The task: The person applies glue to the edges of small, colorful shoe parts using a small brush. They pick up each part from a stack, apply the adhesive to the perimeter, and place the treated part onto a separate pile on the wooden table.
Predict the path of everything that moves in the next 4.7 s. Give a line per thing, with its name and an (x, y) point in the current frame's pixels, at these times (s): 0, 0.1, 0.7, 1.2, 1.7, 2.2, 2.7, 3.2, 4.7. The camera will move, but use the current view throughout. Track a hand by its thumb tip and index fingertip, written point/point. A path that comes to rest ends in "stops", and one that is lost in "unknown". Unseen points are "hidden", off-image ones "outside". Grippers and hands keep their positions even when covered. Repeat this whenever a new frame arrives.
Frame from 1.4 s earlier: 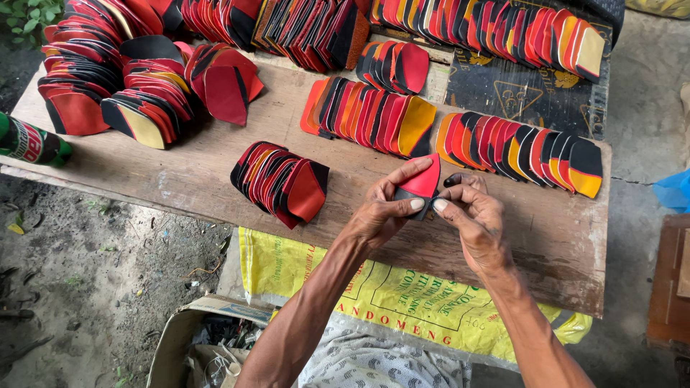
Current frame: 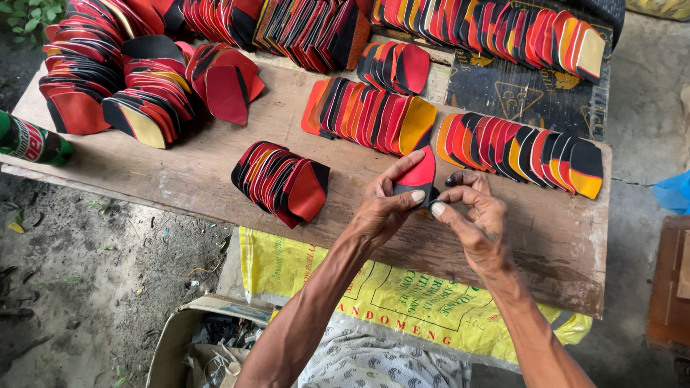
red and black shoe part: (416, 179) (417, 178) (411, 203) (408, 204) (390, 171) (416, 50) (425, 70) (417, 67) (417, 67)
small black glue brush: (434, 198) (434, 197) (442, 186) (441, 187) (450, 193) (450, 197) (454, 185) (431, 190) (435, 195)
orange and black shoe part: (307, 191) (307, 191) (307, 191) (307, 191) (307, 191) (307, 191) (307, 191) (307, 191) (412, 199)
left hand: (419, 196)/(421, 154) (422, 198)/(424, 153) (398, 230)/(422, 182) (390, 229)/(420, 188) (387, 187)/(401, 152) (410, 59)/(416, 31) (410, 72)/(418, 60) (374, 96)/(377, 67) (411, 202)/(417, 171)
right hand: (436, 213)/(437, 208) (437, 209)/(438, 203) (450, 186)/(450, 180) (450, 188)/(450, 180) (456, 199)/(460, 189) (453, 203)/(459, 194) (462, 188)/(468, 181) (437, 195)/(433, 191) (444, 200)/(447, 192)

